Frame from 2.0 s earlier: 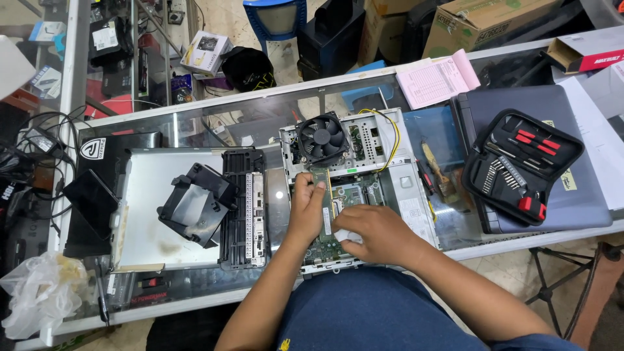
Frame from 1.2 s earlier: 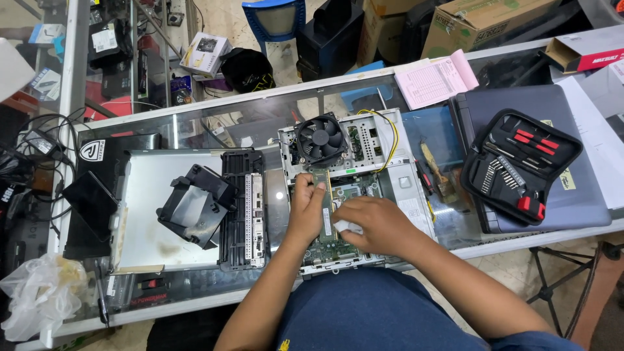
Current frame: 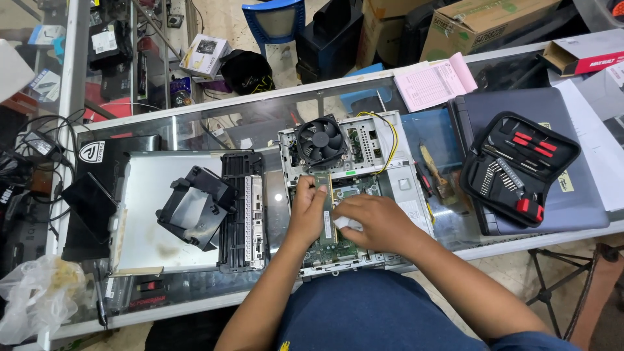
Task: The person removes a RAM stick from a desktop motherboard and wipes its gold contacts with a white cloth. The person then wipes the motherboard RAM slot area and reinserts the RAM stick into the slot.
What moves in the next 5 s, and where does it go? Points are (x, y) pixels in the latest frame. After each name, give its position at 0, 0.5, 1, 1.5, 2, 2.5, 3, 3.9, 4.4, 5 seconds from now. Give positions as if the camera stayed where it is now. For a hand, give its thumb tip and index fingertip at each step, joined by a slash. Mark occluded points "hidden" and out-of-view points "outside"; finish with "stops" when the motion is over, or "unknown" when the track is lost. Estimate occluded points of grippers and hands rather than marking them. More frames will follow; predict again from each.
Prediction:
white cloth: (347, 223) (346, 231) (347, 225) (347, 234) (348, 227) (350, 235) (353, 235) (353, 187) (352, 190) (472, 197)
right hand: (343, 225)/(334, 219) (343, 234)/(331, 227) (344, 227)/(333, 221) (344, 238)/(333, 231) (344, 231)/(334, 223) (348, 237)/(331, 226) (346, 239)/(336, 233) (351, 186)/(342, 180) (348, 190)/(340, 183) (472, 185)/(491, 200)

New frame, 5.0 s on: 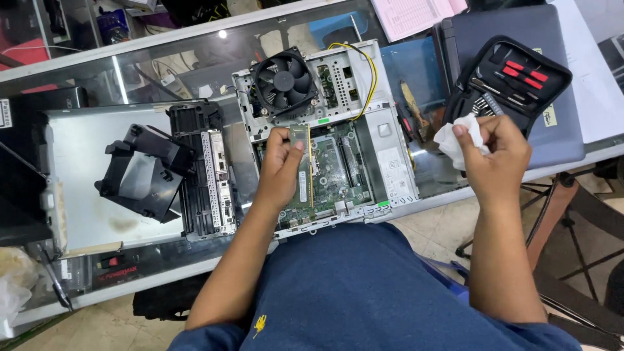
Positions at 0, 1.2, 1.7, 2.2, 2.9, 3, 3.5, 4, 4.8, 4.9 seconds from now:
green RAM stick: (303, 168) (324, 171) (316, 171) (314, 170) (309, 169) (309, 170) (309, 171) (308, 169) (307, 163) (312, 160)
white cloth: (458, 139) (342, 165) (333, 160) (333, 158) (331, 163) (331, 162) (333, 171) (332, 181) (336, 194) (335, 187)
left hand: (300, 143)/(300, 144) (322, 150)/(319, 152) (311, 148)/(310, 149) (306, 146)/(309, 148) (305, 145)/(309, 144) (305, 145)/(309, 144) (305, 146)/(306, 146) (301, 145)/(303, 146) (295, 131)/(298, 129) (306, 130)/(305, 128)
right hand: (459, 126)/(479, 142) (344, 141)/(343, 136) (328, 134)/(330, 133) (325, 131)/(325, 132) (321, 137)/(321, 137) (320, 136)/(319, 137) (321, 146)/(318, 146) (321, 159)/(317, 159) (320, 171)/(317, 168) (322, 162)/(321, 163)

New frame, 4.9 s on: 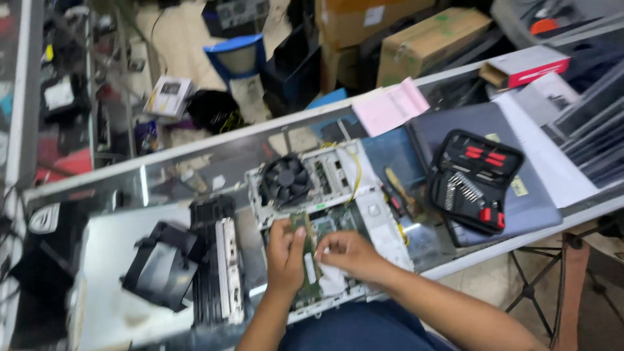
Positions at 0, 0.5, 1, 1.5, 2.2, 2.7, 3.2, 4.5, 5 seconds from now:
green RAM stick: (308, 255) (303, 264) (303, 264) (300, 263) (300, 265) (306, 273) (314, 260) (329, 258) (318, 258)
white cloth: (331, 278) (334, 287) (334, 289) (333, 289) (334, 296) (336, 290) (340, 277) (355, 278) (345, 279)
left hand: (300, 231)/(300, 229) (292, 238)/(294, 243) (289, 241)/(295, 263) (287, 240)/(293, 262) (283, 243)/(292, 264) (294, 275)/(286, 285) unknown
right hand: (318, 256)/(317, 257) (314, 275)/(315, 276) (315, 271)/(315, 272) (315, 274)/(315, 276) (314, 279)/(315, 281) (318, 270)/(318, 272) (326, 259)/(329, 262) (339, 256)/(340, 257) (329, 259)/(329, 257)

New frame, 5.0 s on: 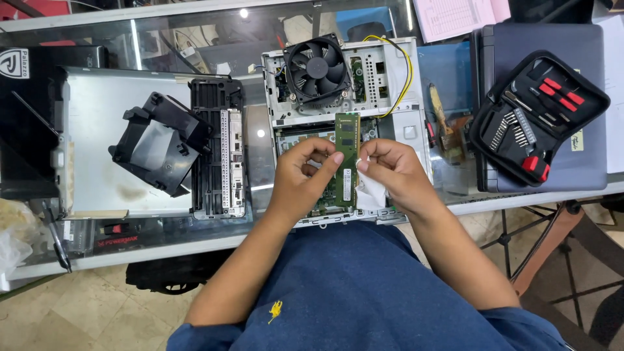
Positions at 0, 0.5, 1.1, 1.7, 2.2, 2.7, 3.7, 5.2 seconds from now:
green RAM stick: (346, 159) (338, 153) (337, 160) (336, 161) (332, 157) (337, 160) (334, 146) (337, 149)
white cloth: (370, 189) (357, 174) (357, 174) (356, 168) (354, 179) (357, 176) (351, 165) (357, 158)
left hand: (340, 155)/(337, 156) (334, 151)/(329, 148) (334, 157)/(328, 155) (332, 156)/(325, 156) (328, 153)/(323, 154) (332, 155)/(326, 156) (328, 144)/(322, 145) (331, 147)/(325, 148)
right hand: (358, 163)/(358, 161) (351, 144)/(351, 143) (350, 147)/(350, 145) (349, 146)/(346, 145) (344, 154)/(341, 153) (349, 155)/(345, 154) (348, 145)/(346, 144) (351, 140)/(348, 139)

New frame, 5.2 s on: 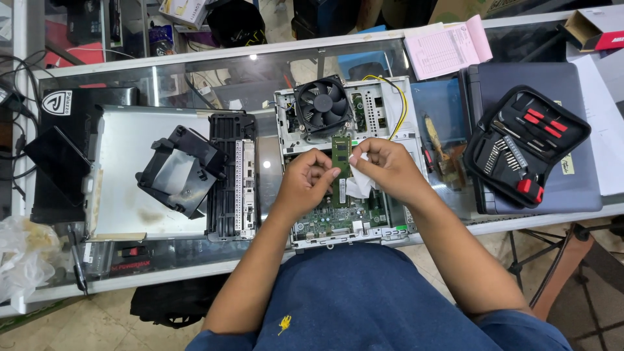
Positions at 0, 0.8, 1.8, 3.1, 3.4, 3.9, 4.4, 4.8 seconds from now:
green RAM stick: (341, 173) (338, 170) (342, 175) (347, 173) (346, 172) (364, 170) stops
white cloth: (360, 180) (355, 182) (365, 185) (367, 194) (367, 194) (386, 196) stops
left hand: (336, 170)/(331, 172) (334, 169)/(329, 170) (337, 172)/(333, 171) (331, 165)/(336, 164) (331, 166)/(333, 164) (342, 178)/(353, 167) (353, 188)/(362, 179) (354, 195)/(364, 188)
right hand: (354, 164)/(351, 163) (350, 163)/(350, 155) (355, 161)/(355, 157) (359, 166)/(359, 164) (358, 165)/(358, 163) (375, 166)/(378, 165) stops

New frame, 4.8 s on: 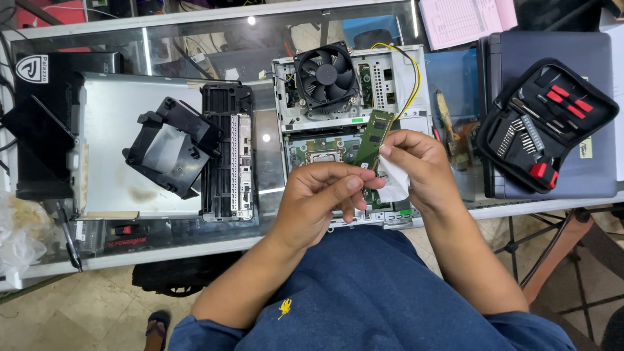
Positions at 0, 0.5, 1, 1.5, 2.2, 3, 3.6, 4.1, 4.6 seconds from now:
green RAM stick: (370, 149) (358, 161) (347, 163) (344, 162) (330, 154) (353, 170) (346, 176) stops
white cloth: (393, 181) (383, 185) (369, 187) (366, 190) (373, 185) (381, 198) (373, 204) (373, 191) (371, 191)
left hand: (359, 181)/(370, 173) (353, 156)/(337, 129) (348, 156)/(326, 128) (347, 157)/(327, 125) (331, 149)/(308, 119) (332, 211)/(351, 155) (360, 238)/(360, 141) (355, 221)/(355, 134) (356, 222)/(361, 138)
right hand: (382, 148)/(384, 146) (369, 154)/(371, 152) (357, 157)/(358, 155) (356, 158)/(356, 156) (362, 158)/(362, 154) (366, 168)/(364, 168) (357, 175)/(358, 176) (361, 164)/(361, 162) (358, 163)/(359, 162)

